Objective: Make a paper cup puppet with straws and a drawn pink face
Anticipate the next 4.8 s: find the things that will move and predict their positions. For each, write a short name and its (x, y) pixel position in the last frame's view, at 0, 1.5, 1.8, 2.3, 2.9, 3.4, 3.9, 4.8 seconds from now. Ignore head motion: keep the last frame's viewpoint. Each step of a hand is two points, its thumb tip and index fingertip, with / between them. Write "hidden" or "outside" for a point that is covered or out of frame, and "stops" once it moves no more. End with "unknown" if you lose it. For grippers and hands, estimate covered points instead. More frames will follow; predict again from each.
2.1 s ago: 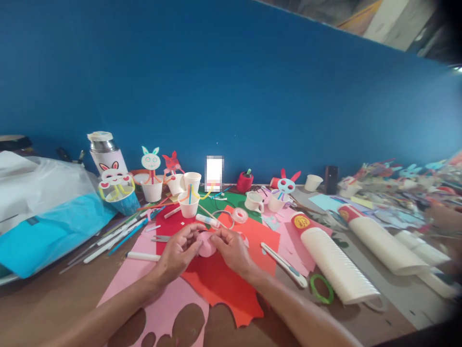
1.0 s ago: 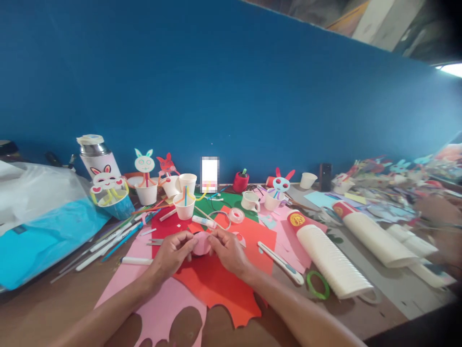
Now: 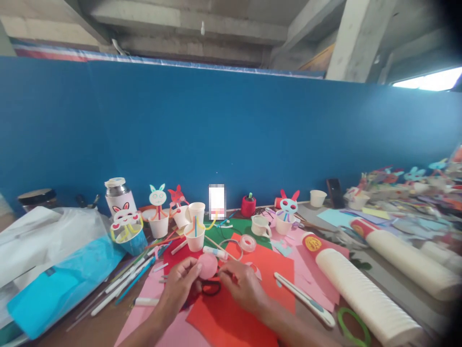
pink paper circle: (207, 266) (199, 265) (199, 265) (195, 262) (204, 285) (205, 288) (199, 279) (212, 296)
black-handled scissors: (204, 285) (209, 280) (217, 286) (231, 268) (226, 278) (229, 270) (228, 266) (230, 262)
left hand: (203, 263)/(200, 274) (198, 264)/(200, 255) (198, 263)/(199, 255) (192, 261)/(194, 250) (203, 278)/(206, 264) (202, 280)/(207, 273) (195, 273)/(202, 266) (209, 290)/(211, 294)
right hand: (222, 271)/(219, 282) (223, 295)/(217, 277) (230, 296)/(232, 286) (243, 273)/(248, 275) (234, 286)/(240, 285) (238, 277)/(241, 273) (237, 272)/(241, 268) (251, 246)/(251, 253)

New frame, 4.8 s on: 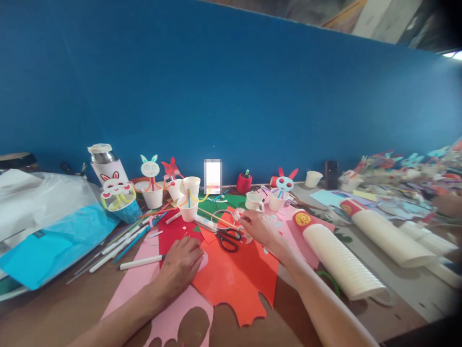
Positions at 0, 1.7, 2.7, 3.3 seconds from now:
pink paper circle: (203, 259) (195, 261) hidden (193, 257)
white marker with blue end: (144, 261) (152, 258) (188, 252) (193, 244)
blue marker cap: (164, 257) (164, 257) (198, 247) (204, 239)
left hand: (200, 254)/(203, 258) (164, 261)/(161, 263) (199, 254)/(195, 262) (196, 247)/(191, 260)
right hand: (243, 219)/(242, 225) (206, 269)/(205, 266) (205, 252)/(206, 251) (212, 241)/(210, 244)

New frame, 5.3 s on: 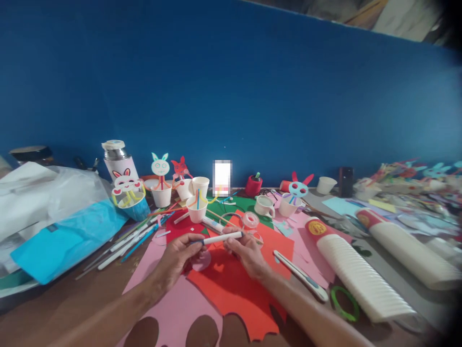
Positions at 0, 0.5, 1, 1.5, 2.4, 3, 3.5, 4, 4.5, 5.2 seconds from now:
black-handled scissors: (231, 234) (231, 234) (231, 234) (231, 234) (231, 234) (231, 234) (231, 234) (233, 228) (235, 225) (239, 223)
white marker with blue end: (222, 238) (230, 247) (233, 248) (231, 247) (234, 245) (232, 247) (229, 266) (231, 258) (235, 252) (228, 250)
blue marker cap: (197, 243) (204, 254) (206, 260) (186, 254) (155, 245) stops
small pinkish-white tape roll: (250, 220) (250, 220) (250, 220) (250, 220) (250, 220) (250, 220) (250, 220) (248, 215) (247, 210) (247, 208)
thin pale orange straw: (232, 225) (232, 225) (232, 225) (232, 225) (232, 225) (232, 225) (232, 225) (232, 218) (233, 214) (234, 214)
thin tape ring: (232, 222) (232, 222) (232, 222) (232, 222) (232, 222) (232, 222) (232, 222) (230, 214) (230, 211) (230, 210)
left hand: (206, 244)/(204, 242) (215, 257)/(214, 255) (218, 261)/(210, 269) (208, 257)/(199, 262) (198, 256)/(198, 255) (219, 308)/(214, 276) (217, 311)/(212, 279) (215, 310)/(214, 272) stops
right hand: (228, 239)/(224, 235) (218, 253)/(214, 252) (222, 252)/(217, 256) (228, 242)/(225, 246) (221, 245)/(216, 242) (218, 245)/(214, 243) (219, 259)/(212, 250) (227, 254)/(217, 241) (232, 245)/(224, 236) (226, 241)/(220, 230)

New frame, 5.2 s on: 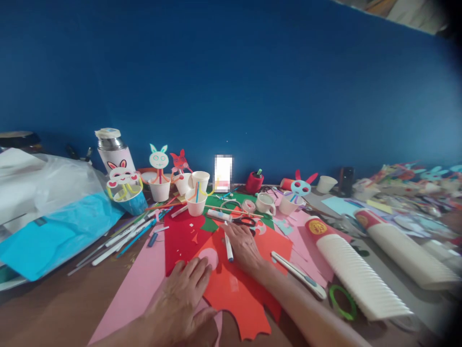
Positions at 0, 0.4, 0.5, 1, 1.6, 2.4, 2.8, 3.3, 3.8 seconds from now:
left hand: (213, 308)/(213, 270) (213, 310)/(213, 274) (214, 309)/(213, 276) (214, 314)/(213, 275) (216, 314)/(214, 277) (215, 309)/(213, 276) (210, 302)/(213, 276) (210, 304)/(211, 278) (214, 304)/(207, 278)
right hand: (226, 238)/(220, 226) (222, 243)/(213, 237) (219, 245)/(211, 242) (216, 250)/(212, 248) (214, 243)/(217, 246) (212, 243)/(214, 248) (212, 244)/(213, 247) (212, 244)/(214, 246) (211, 245)/(215, 250)

